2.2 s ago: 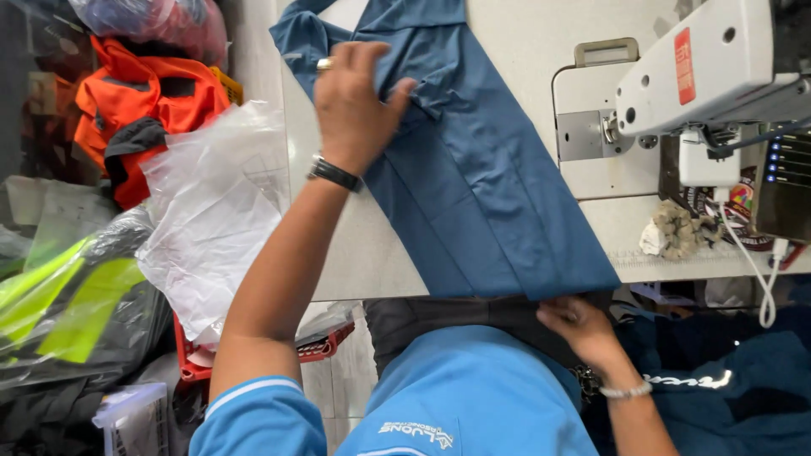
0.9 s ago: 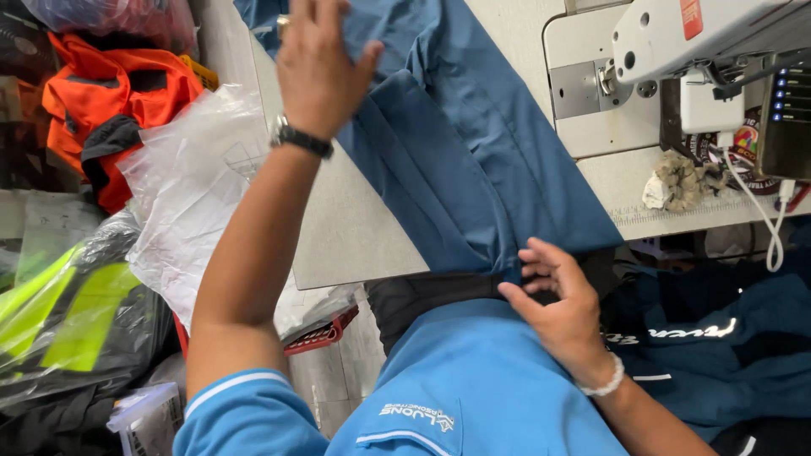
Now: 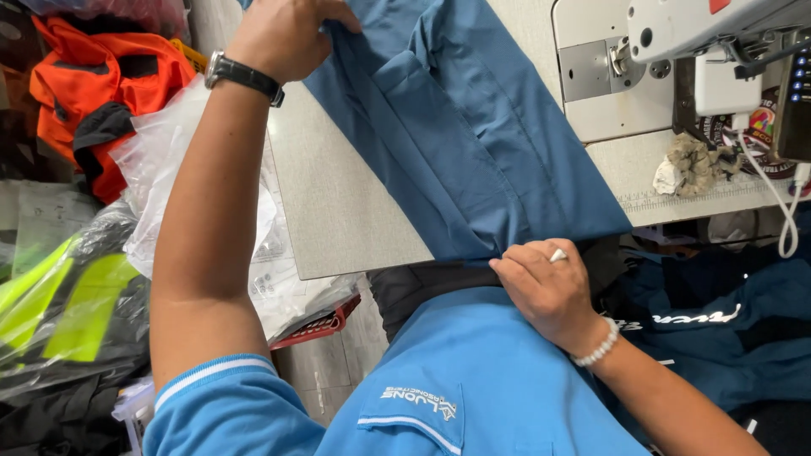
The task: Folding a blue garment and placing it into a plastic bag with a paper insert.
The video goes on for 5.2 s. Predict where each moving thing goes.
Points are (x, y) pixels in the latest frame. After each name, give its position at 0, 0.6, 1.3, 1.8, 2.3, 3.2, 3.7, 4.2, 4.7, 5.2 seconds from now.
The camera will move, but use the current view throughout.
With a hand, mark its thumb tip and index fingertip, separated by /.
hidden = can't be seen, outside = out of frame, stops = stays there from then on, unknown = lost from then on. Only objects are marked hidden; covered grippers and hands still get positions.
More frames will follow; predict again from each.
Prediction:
blue long-sleeved shirt: (450, 127) (455, 119) (454, 116) (437, 114) (449, 116) (472, 123) (471, 124) (476, 139) (475, 130) (464, 132)
left hand: (317, 30)/(353, 25) (313, 18)/(330, 14) (311, 12)/(328, 5) (308, 21)/(327, 15) (353, 28)/(354, 4) (442, 145)/(421, 39) (469, 141)/(444, 48) (461, 194)/(452, 55) (490, 177)/(481, 75) (476, 184)/(475, 81)
right hand: (499, 258)/(498, 265) (486, 254)/(496, 264) (472, 267)/(478, 250) (531, 250)/(534, 239) (577, 168)/(576, 152) (597, 286)/(600, 286) (567, 220)/(577, 229) (617, 251)/(652, 218) (586, 248)/(608, 212) (566, 280)/(569, 246)

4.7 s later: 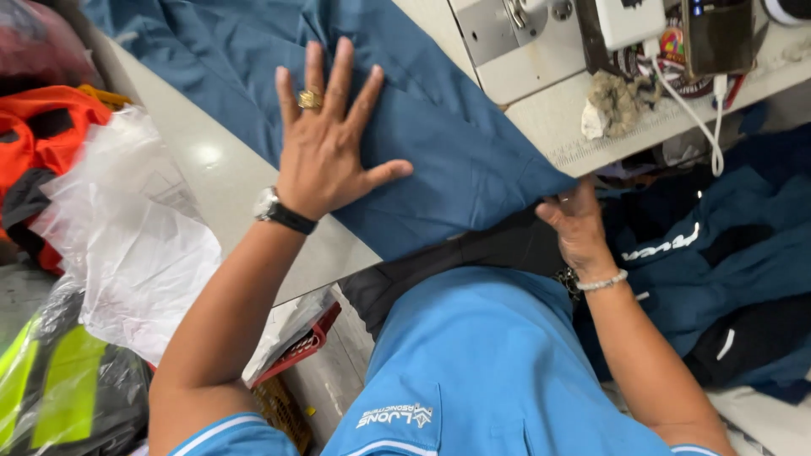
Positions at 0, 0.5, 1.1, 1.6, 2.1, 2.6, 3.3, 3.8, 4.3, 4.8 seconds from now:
blue long-sleeved shirt: (393, 120) (389, 122) (373, 90) (373, 90) (370, 89) (446, 116) (462, 149) (471, 158) (403, 120) (412, 136)
white tissue paper sheet: (146, 272) (146, 272) (146, 272) (139, 307) (98, 249) (322, 112) (344, 76) (394, 111) (274, 2) (297, 10)
left hand: (416, 168)/(379, 64) (406, 177)/(376, 72) (261, 127)/(235, 109) (192, 259)/(195, 262) (79, 283)/(98, 276) (411, 191)/(438, 161) (442, 163)/(408, 95) (420, 131)/(380, 33) (293, 17)/outside (316, 24)/outside
right hand: (538, 209)/(552, 168) (528, 245)/(526, 209) (575, 203)/(566, 205) (561, 202)/(535, 180) (515, 211)/(519, 221) (540, 215)/(536, 208) (542, 222)/(535, 202) (547, 222)/(536, 200) (545, 224)/(544, 192) (575, 238)/(573, 200)

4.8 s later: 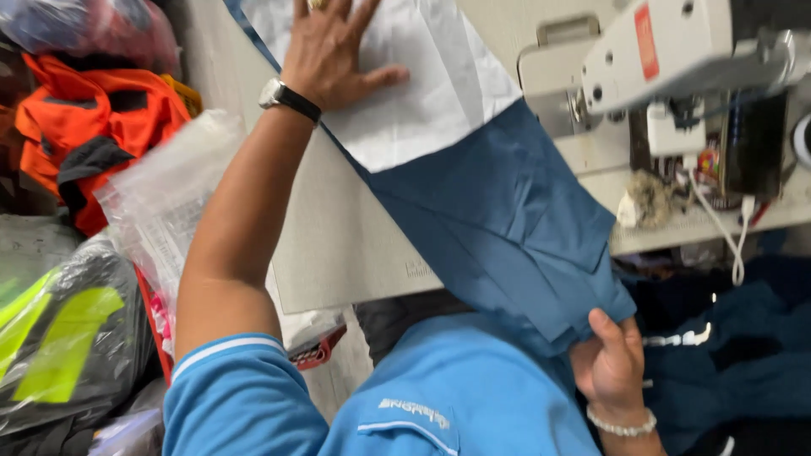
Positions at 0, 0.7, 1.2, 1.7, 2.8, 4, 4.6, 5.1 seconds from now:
blue long-sleeved shirt: (469, 190) (503, 267) (439, 159) (436, 148) (449, 201) (441, 177) (440, 160) (451, 152)
white tissue paper sheet: (399, 70) (431, 134) (356, 109) (356, 109) (377, 171) (444, 67) hidden hidden
left hand: (412, 83)/outside (468, 220)/(477, 123) (440, 193)/(462, 162) (412, 169)/(415, 160) (389, 269)/(375, 245) (375, 85)/(350, 85) (361, 55)/(345, 20) (427, 119)/(416, 86)
right hand: (596, 313)/(598, 277) (641, 414)/(680, 400) (422, 2)/(430, 21) (489, 137)/(499, 124) (517, 257)/(521, 258) (495, 98)/(524, 87) (515, 56)/(539, 15) (544, 146)/(560, 125)

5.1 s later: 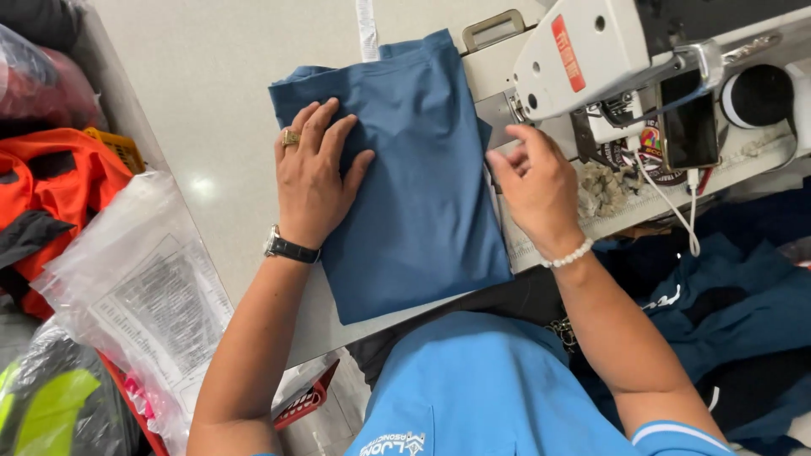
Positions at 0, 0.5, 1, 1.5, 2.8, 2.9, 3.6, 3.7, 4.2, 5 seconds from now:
blue long-sleeved shirt: (403, 177) (403, 183) (396, 189) (386, 173) (392, 216) (394, 217) (406, 208) (411, 206) (422, 212) (427, 217)
left hand: (371, 149)/(351, 118) (368, 148)/(350, 121) (352, 120)/(342, 103) (348, 96)/(333, 63) (309, 95)/(306, 99) (311, 99)/(309, 101) (284, 124)/(307, 136) (285, 125)/(309, 126) (331, 151)/(326, 150) (377, 143)/(369, 111)
right hand: (495, 152)/(507, 128) (467, 125)/(476, 90) (404, 108)/(390, 73) (391, 81)/(384, 61) (368, 160)/(380, 154) (369, 156)/(400, 161) (396, 135)/(398, 146) (405, 132)/(411, 146) (383, 126)/(392, 140) (444, 113)/(439, 82)

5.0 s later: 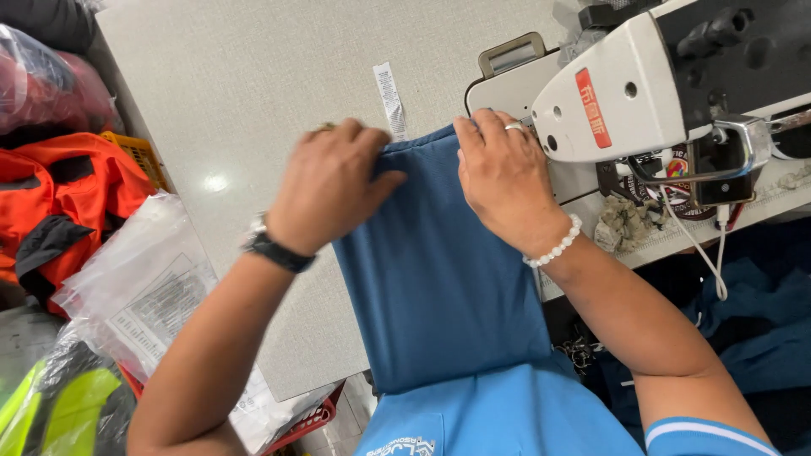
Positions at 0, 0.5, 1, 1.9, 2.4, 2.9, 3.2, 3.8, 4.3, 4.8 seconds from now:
blue long-sleeved shirt: (444, 260) (437, 259) (437, 260) (420, 260) (370, 223) (373, 231) (370, 237) (367, 221) (382, 218) (372, 199)
left hand: (393, 180)/(386, 147) (446, 173)/(439, 154) (437, 155)/(434, 143) (302, 190)/(293, 176) (300, 335)/(278, 354) (335, 319)/(305, 312) (329, 341)/(307, 321) (337, 301)/(316, 307) (316, 333)/(310, 316) (333, 311)/(294, 283)
right hand: (464, 150)/(459, 118) (490, 160)/(485, 118) (450, 124)/(471, 131) (452, 137)/(445, 127) (473, 292)/(461, 305) (358, 337)/(343, 331) (342, 317)/(333, 319) (334, 317)/(330, 311) (349, 332)/(337, 333) (466, 258)/(480, 229)

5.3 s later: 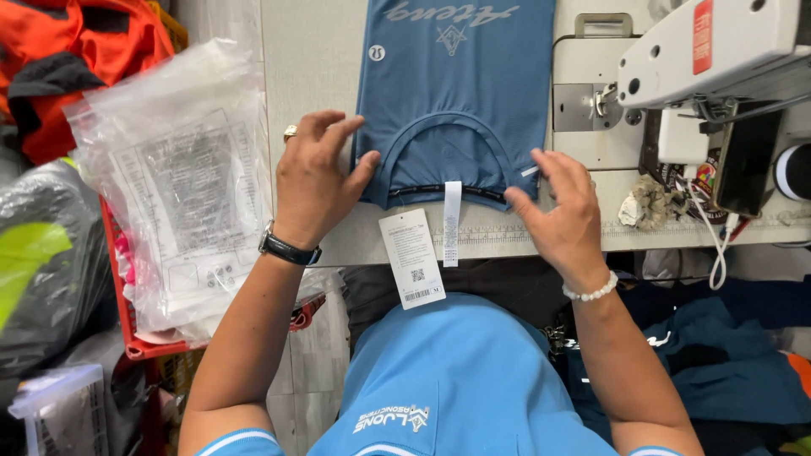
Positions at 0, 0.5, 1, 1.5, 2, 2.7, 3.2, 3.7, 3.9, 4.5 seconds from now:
blue long-sleeved shirt: (454, 91) (455, 114) (453, 116) (455, 113) (463, 77) stops
clear plastic zip bag: (180, 184) (180, 184) (180, 184) (180, 184) (180, 184) (148, 224) (376, 92) (372, 100) (376, 81) (369, 86)
left hand: (375, 151)/(356, 117) (403, 191)/(367, 128) (442, 79)/(413, 3) (442, 82)/(408, 1) (367, 102)/(339, 76) (165, 174)/(166, 165) (387, 196)/(397, 177) (482, 161)/(476, 139) (382, 98)/(385, 85) (414, 155)/(408, 162)
right hand: (511, 185)/(536, 153) (531, 162)/(556, 129) (488, 13)/outside outside (504, 57)/(521, 26) (452, 123)/(462, 87) (459, 140)/(466, 115) (479, 143)/(477, 143) (485, 150)/(487, 150) (491, 124)/(573, 57)

